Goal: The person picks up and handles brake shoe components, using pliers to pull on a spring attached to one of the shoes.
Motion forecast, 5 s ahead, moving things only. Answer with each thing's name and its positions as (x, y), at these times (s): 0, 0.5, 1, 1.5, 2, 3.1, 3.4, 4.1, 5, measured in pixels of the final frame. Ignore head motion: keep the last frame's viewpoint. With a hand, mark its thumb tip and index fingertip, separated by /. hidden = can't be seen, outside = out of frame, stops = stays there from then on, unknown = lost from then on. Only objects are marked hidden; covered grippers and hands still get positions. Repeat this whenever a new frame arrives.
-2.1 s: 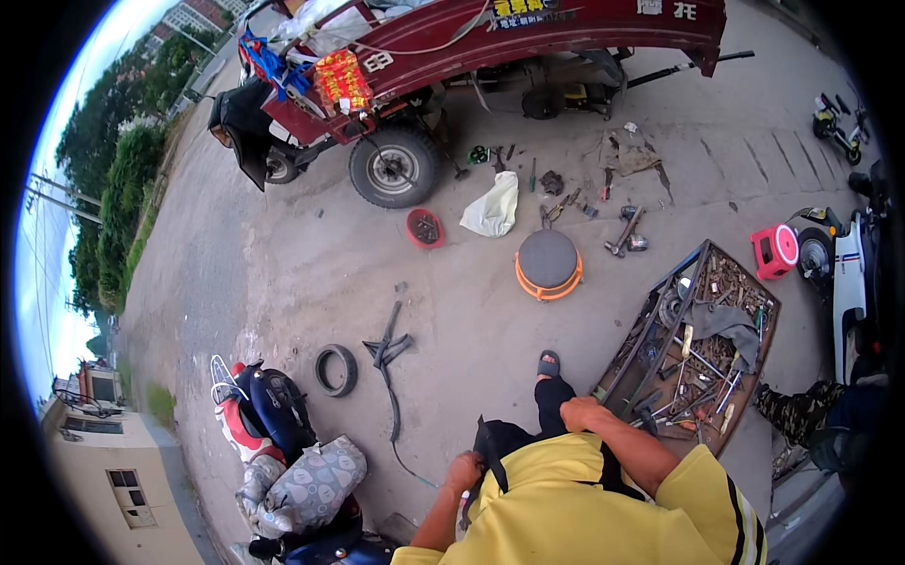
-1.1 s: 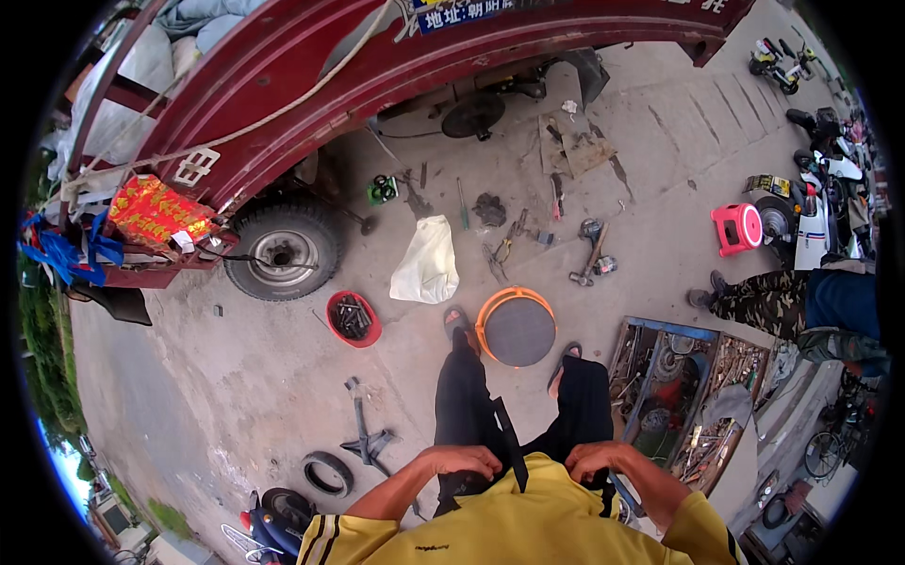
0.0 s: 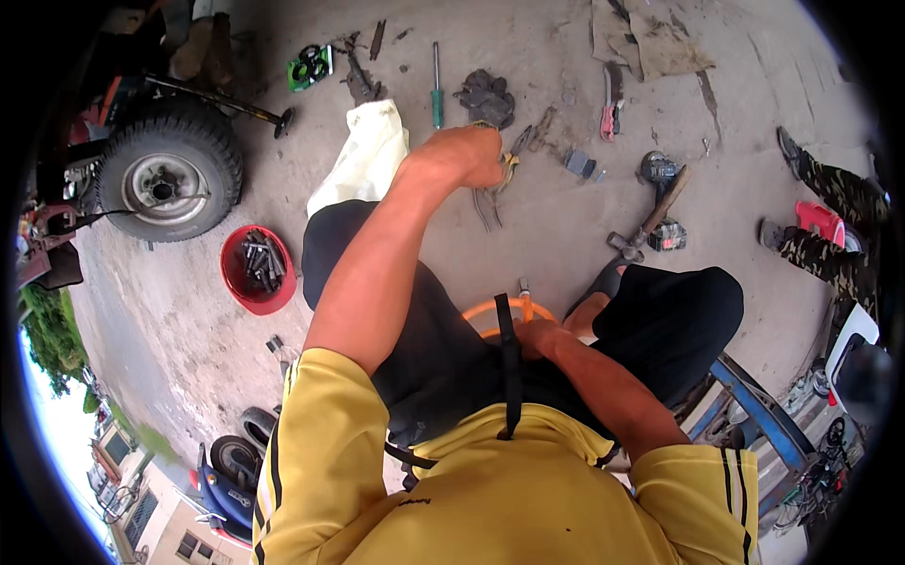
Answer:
orange stool with grey seat: (506, 319) (500, 306) (526, 319) stops
grey work glove with yellow cuff: (485, 99) (485, 99) (485, 99) (485, 99) (487, 101) (597, 212) (589, 205) (555, 194) (571, 261)
grey work glove with red cuff: hidden hidden hidden hidden hidden (630, 205) (617, 195) (675, 205) (628, 244)
left hand: (487, 164)/(480, 162) (471, 206)/(473, 201) (458, 249)/(452, 239) (489, 170)/(487, 164) (490, 137)/(490, 122) (605, 228)/(613, 214) (584, 211)/(594, 184) (547, 182)/(567, 153) (596, 248)/(621, 226)
right hand: (522, 356)/(523, 330) (524, 340)/(517, 324) (508, 317)/(504, 285) (658, 264)/(668, 246) (688, 269)/(693, 250) (632, 233)/(623, 210) (613, 238)/(616, 196) (706, 188)/(700, 175) (622, 254)/(628, 198)

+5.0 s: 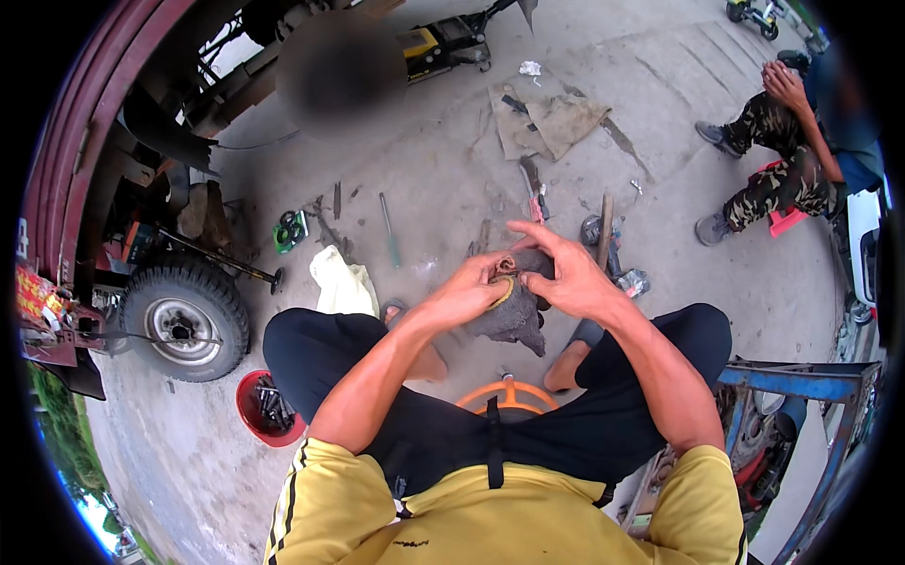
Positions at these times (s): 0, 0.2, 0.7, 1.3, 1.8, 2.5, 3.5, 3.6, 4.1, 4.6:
grey work glove with yellow cuff: (506, 316) (503, 293) (483, 277) (480, 283) (483, 295) (488, 297) (422, 295) (433, 275) (447, 293) (492, 349)
grey work glove with red cuff: (534, 267) (550, 252) (576, 221) (527, 247) (553, 258) (560, 245) (486, 243) (493, 239) (530, 238) (521, 275)
left hand: (510, 287)/(532, 259) (497, 268)/(507, 240) (481, 254)/(492, 238) (504, 247)/(499, 241) (515, 271)/(515, 226) (514, 265)/(504, 254) (506, 270)/(483, 259) (512, 278)/(492, 263) (525, 288)/(506, 294) (523, 305)/(507, 309)
right hand: (534, 279)/(515, 226) (550, 241)/(542, 219) (608, 202)/(588, 187) (559, 240)/(551, 223) (595, 217)/(561, 215) (559, 229)/(558, 216) (539, 285)/(535, 275) (540, 286)/(537, 280) (549, 249)/(538, 239) (526, 267)/(509, 262)

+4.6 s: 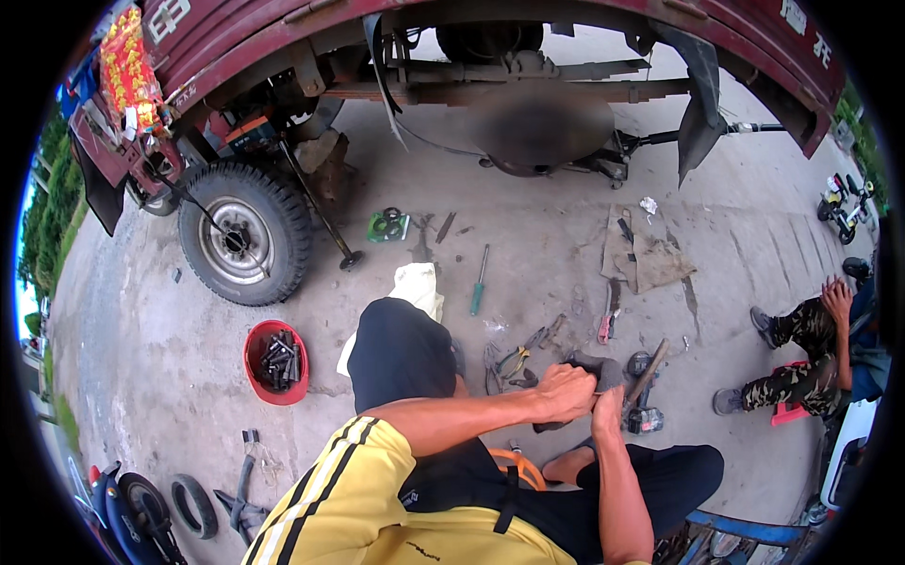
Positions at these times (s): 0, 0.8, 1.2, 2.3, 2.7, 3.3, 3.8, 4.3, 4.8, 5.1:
grey work glove with yellow cuff: (552, 420) hidden hidden (543, 437) (538, 460) (551, 380) (554, 458) (579, 368) stops
grey work glove with red cuff: (598, 373) (576, 371) (597, 370) (589, 396) (551, 398) (610, 367) (599, 382) hidden hidden hidden
left hand: (592, 396)/(575, 394) (585, 413)/(578, 405) (595, 425)/(582, 418) (593, 412)/(588, 412) (587, 434)/(580, 437) (600, 424)/(593, 399) (591, 438)/(588, 428) (581, 365)/(586, 342) (561, 356)/(569, 351) (552, 374)/(550, 368)
right hand: (604, 369)/(590, 359) (577, 379)/(572, 354) (590, 364)/(590, 343) (558, 431)/(561, 419) (533, 425)/(542, 406) (650, 352)/(610, 329) (605, 357)/(598, 343) (635, 352)/(621, 372) (588, 374)/(586, 384) (597, 380)/(602, 385)

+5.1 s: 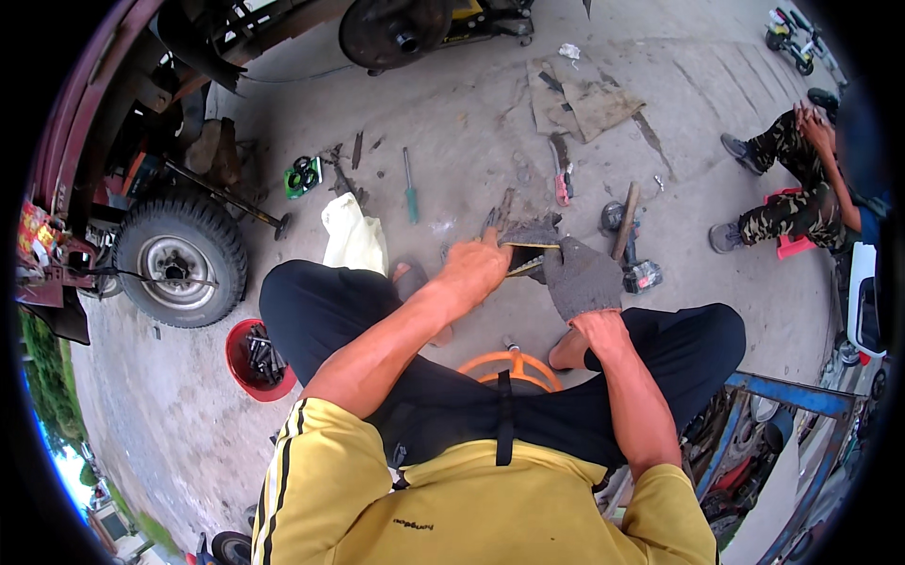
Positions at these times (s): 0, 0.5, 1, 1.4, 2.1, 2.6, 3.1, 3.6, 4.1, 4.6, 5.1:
grey work glove with yellow cuff: (526, 246) (506, 230) (514, 236) (525, 216) (508, 236) (511, 243) (505, 235) hidden hidden hidden hidden
left hand: (502, 260)/(498, 254) (505, 232)/(502, 224) (521, 232)/(537, 226) (524, 197)/(562, 197) (532, 221)/(546, 220) (528, 231)/(548, 237) (529, 225)/(537, 217) (549, 247)/(555, 246) (504, 192)/(536, 208) (505, 205)/(522, 205) (516, 229)/(530, 236)
right hand: (556, 252)/(565, 255) (531, 268)/(539, 267) (515, 280)/(521, 273) (511, 269)/(527, 266) (491, 296)/(502, 289) (498, 287)/(502, 279) (501, 284)/(507, 279) (562, 214)/(555, 231) (501, 276)/(519, 263) (483, 309)/(490, 302) (478, 337)/(484, 325)

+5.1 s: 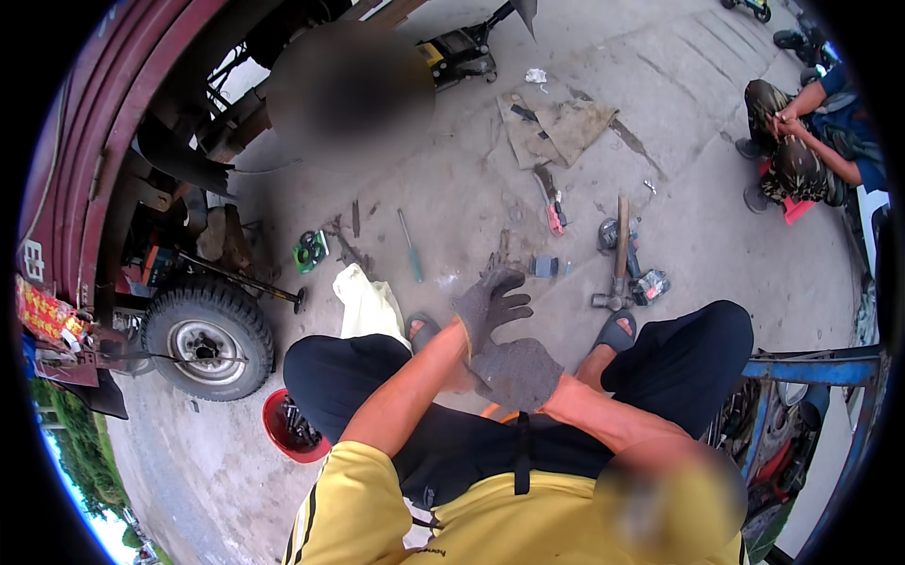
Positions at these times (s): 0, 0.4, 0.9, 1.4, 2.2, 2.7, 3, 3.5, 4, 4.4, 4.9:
pale yellow plastic bag: (368, 305) (368, 305) (368, 305) (368, 305) (368, 305) (368, 305) (368, 305) (368, 305) (384, 333) (387, 335) (371, 336)
left hand: (506, 276)/(522, 279) (514, 315)/(518, 306) (519, 361)/(523, 351) (532, 333)/(530, 298) (585, 294)/(601, 270) (519, 326)/(530, 280) (451, 301)/(463, 273) (239, 322)/(232, 305) (372, 388)/(391, 387) (395, 385)/(400, 384) (360, 384)/(363, 382)
right hand: (484, 384)/(488, 372) (487, 360)/(494, 351) (508, 338)/(510, 332) (500, 349)/(503, 340) (509, 387)/(530, 374) (439, 401)/(445, 388) (408, 382)/(404, 364) (424, 192)/(437, 216) (442, 169)/(449, 193) (432, 179)/(444, 202) (434, 159)/(442, 183)

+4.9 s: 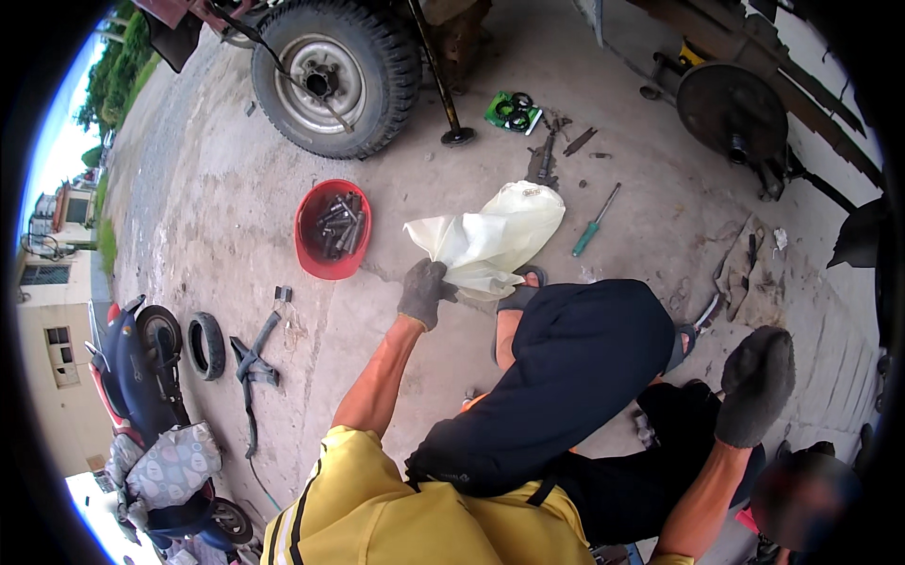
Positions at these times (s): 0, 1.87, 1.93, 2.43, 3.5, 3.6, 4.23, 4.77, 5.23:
pale yellow plastic bag: (488, 240) (465, 276) (458, 279) (356, 276) (371, 371) stops
left hand: (442, 275)/(444, 274) (406, 282)/(411, 271) (401, 283)/(407, 266) (278, 275)/(296, 254) (332, 419)/(313, 407) (318, 394)/(300, 385) (422, 266)/(413, 273) (402, 292)/(402, 293) (403, 300)/(403, 292)
right hand: (785, 335)/(760, 339) (789, 336)/(764, 340) (789, 333)/(763, 339) (794, 339)/(767, 340) (791, 323)/(775, 315) (789, 317)/(772, 308) (783, 297)/(762, 300) (785, 308)/(766, 305) (789, 312)/(772, 303)

